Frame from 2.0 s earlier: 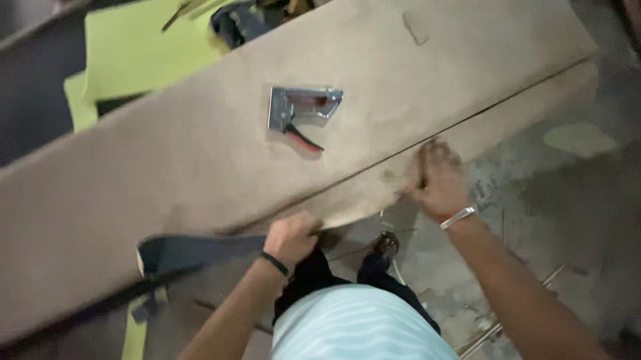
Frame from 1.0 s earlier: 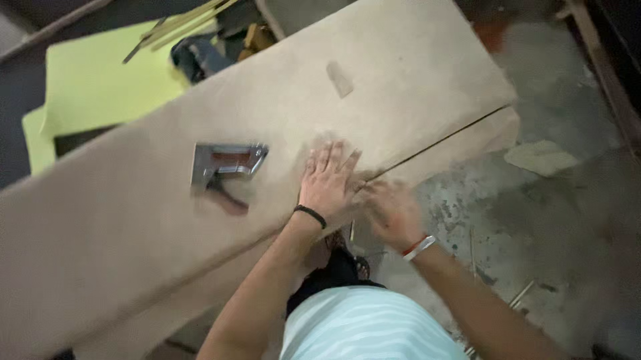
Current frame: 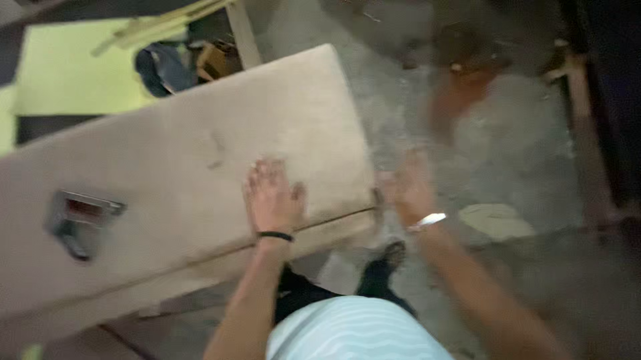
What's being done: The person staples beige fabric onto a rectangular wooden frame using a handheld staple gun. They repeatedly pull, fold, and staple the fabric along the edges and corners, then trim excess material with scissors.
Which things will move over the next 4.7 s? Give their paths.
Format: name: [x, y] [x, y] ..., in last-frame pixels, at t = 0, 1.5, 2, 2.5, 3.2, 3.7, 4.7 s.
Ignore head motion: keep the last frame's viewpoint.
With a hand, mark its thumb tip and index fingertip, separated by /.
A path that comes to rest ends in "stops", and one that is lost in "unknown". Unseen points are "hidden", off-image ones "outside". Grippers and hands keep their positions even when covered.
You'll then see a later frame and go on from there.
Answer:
beige fabric strip with dark blue backing: hidden hidden hidden hidden [131, 44] [152, 43] [242, 40]
twisted blue and beige fabric scrap: [163, 68] [163, 68] [163, 68] [163, 68] [163, 79] [158, 69] [146, 40]
long white foam sheet: hidden [172, 73] [134, 82] stops
left hand: [299, 185]/[276, 160] [223, 74]/[200, 79] [132, 132]/[86, 140] [143, 155]/[122, 163] [135, 143]/[118, 150] [120, 130]/[98, 141] [266, 75]/[243, 87]
right hand: [376, 175]/[403, 139] [264, 35]/[261, 38] [213, 41]/[213, 43] [164, 79]/[173, 84] [108, 30]/[112, 39] unknown

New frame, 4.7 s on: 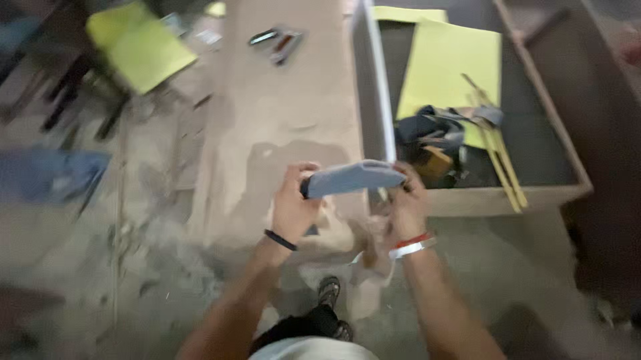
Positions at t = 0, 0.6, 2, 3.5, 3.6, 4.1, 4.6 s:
beige fabric strip with dark blue backing: [353, 180] [131, 169] outside outside outside outside outside
left hand: [321, 192]/[312, 171] [65, 184]/[67, 179] outside outside outside outside outside
right hand: [380, 185]/[382, 168] [178, 145]/[179, 159] [300, 32]/[312, 37] [213, 8]/[230, 15] [212, 3]/[224, 11] [232, 22]/[230, 28] [245, 16]/[259, 18]

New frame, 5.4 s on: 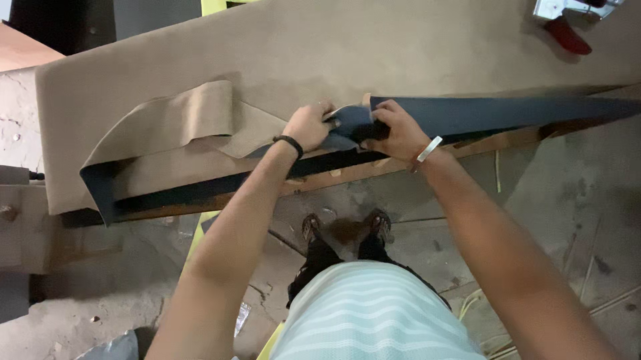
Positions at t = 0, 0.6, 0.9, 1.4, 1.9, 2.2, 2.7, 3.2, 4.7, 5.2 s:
metal staple gun with red and black handle: [573, 14] [573, 14] [573, 14] [573, 14] [573, 14] [573, 14] [573, 14] outside [406, 187] [398, 180]
beige fabric strip with dark blue backing: [225, 120] [226, 121] [222, 123] [223, 124] [222, 122] [221, 122] [220, 118] [218, 114] [236, 125] [239, 128]
long beige fabric border strip with blue backing: [541, 110] [542, 117] [547, 131] [547, 120] [546, 96] [544, 93] [564, 87] [604, 109] stops
left hand: [336, 123]/[333, 114] [350, 157]/[359, 150] [340, 163]/[351, 156] [350, 168]/[361, 162] [359, 171]/[357, 165] [360, 158]/[367, 153] [361, 151]/[362, 147] [367, 149]/[369, 144] [379, 154]/[398, 136] [374, 158]/[397, 139]
right hand: [366, 144]/[367, 125] [379, 143]/[374, 130] [378, 151]/[376, 137] [394, 123]/[386, 107] [382, 108]/[372, 103] [381, 107]/[369, 101] [371, 110]/[365, 102] [502, 34]/outside [412, 195]/[422, 205] [405, 186]/[416, 192]

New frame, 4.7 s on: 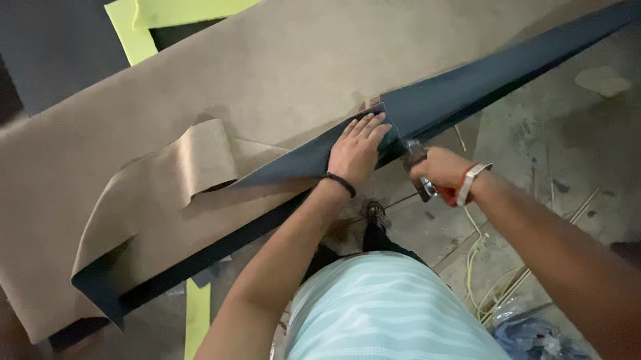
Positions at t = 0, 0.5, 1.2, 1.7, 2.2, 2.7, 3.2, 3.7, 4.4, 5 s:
metal staple gun with red and black handle: [423, 170] [415, 165] [395, 177] [416, 199] [382, 171] [387, 170] [386, 179] [379, 186] [374, 190] [366, 197]
beige fabric strip with dark blue backing: [220, 160] [221, 164] [219, 166] [216, 165] [198, 155] [194, 166] [174, 183] [168, 183] [162, 185] [156, 183]
left hand: [373, 146]/[386, 125] [368, 152]/[386, 128] [368, 155]/[382, 128] [353, 163]/[359, 125] [275, 166]/[263, 149] [275, 184]/[253, 179] [275, 189]/[259, 176] [277, 200]/[261, 173] [277, 199]/[263, 170] [275, 203]/[259, 176]
right hand: [414, 174]/[423, 181] [404, 168]/[413, 171] [387, 180]/[396, 183] [405, 209]/[410, 202] [370, 173]/[375, 171] [377, 166]/[390, 175] [377, 170]/[385, 179] [377, 184]/[382, 185] [373, 192]/[377, 190] [365, 196]/[371, 197]

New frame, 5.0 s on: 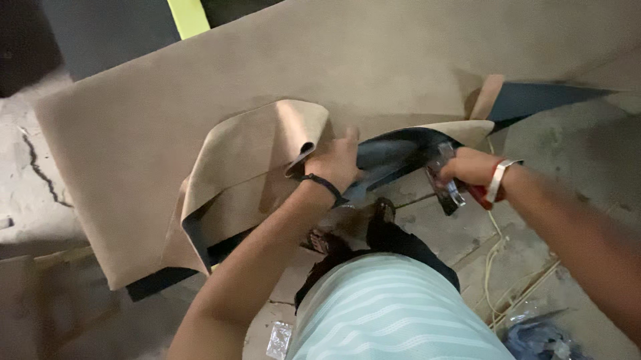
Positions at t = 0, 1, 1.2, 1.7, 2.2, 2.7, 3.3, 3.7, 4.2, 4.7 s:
metal staple gun with red and black handle: [446, 179] [432, 180] [425, 188] [422, 194] [412, 187] [492, 176] outside outside outside outside
beige fabric strip with dark blue backing: [302, 132] [303, 137] [303, 136] [298, 139] [295, 143] [325, 146] [430, 148] hidden hidden hidden
left hand: [364, 176]/[349, 147] [352, 167]/[359, 135] [352, 168]/[360, 132] [357, 176]/[353, 148] [353, 174]/[354, 136] [349, 179]/[327, 134] [601, 188]/[603, 166] outside outside outside
right hand: [440, 179]/[444, 180] [423, 187]/[430, 185] [421, 193]/[420, 192] [411, 196]/[417, 196] [398, 194]/[405, 194] [510, 180]/[493, 165] outside outside outside outside

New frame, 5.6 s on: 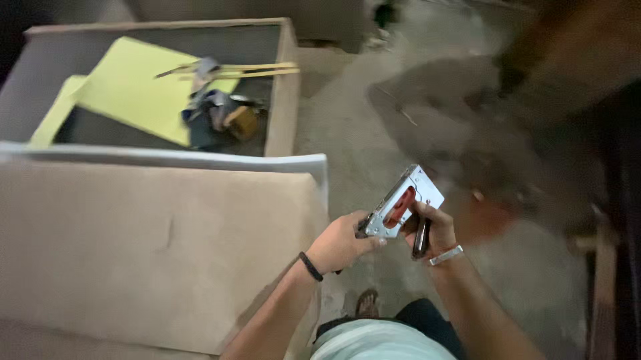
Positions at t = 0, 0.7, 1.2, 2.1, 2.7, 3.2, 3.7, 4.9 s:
metal staple gun with red and black handle: [405, 205] [327, 75] [287, 61] [290, 74] [267, 35] outside [298, 9] [296, 10]
strip of metal staples: hidden hidden hidden hidden [248, 11] outside [274, 2] outside
left hand: [383, 242]/[376, 224] [340, 87]/[324, 86] [264, 102]/[261, 107] [246, 116]/[246, 117] [251, 14]/[246, 15] outside [275, 1]/[275, 2] outside
right hand: [418, 203]/[404, 194] [321, 67]/[317, 78] [276, 43]/[278, 53] [278, 61]/[285, 74] [269, 27]/[267, 39] outside outside outside

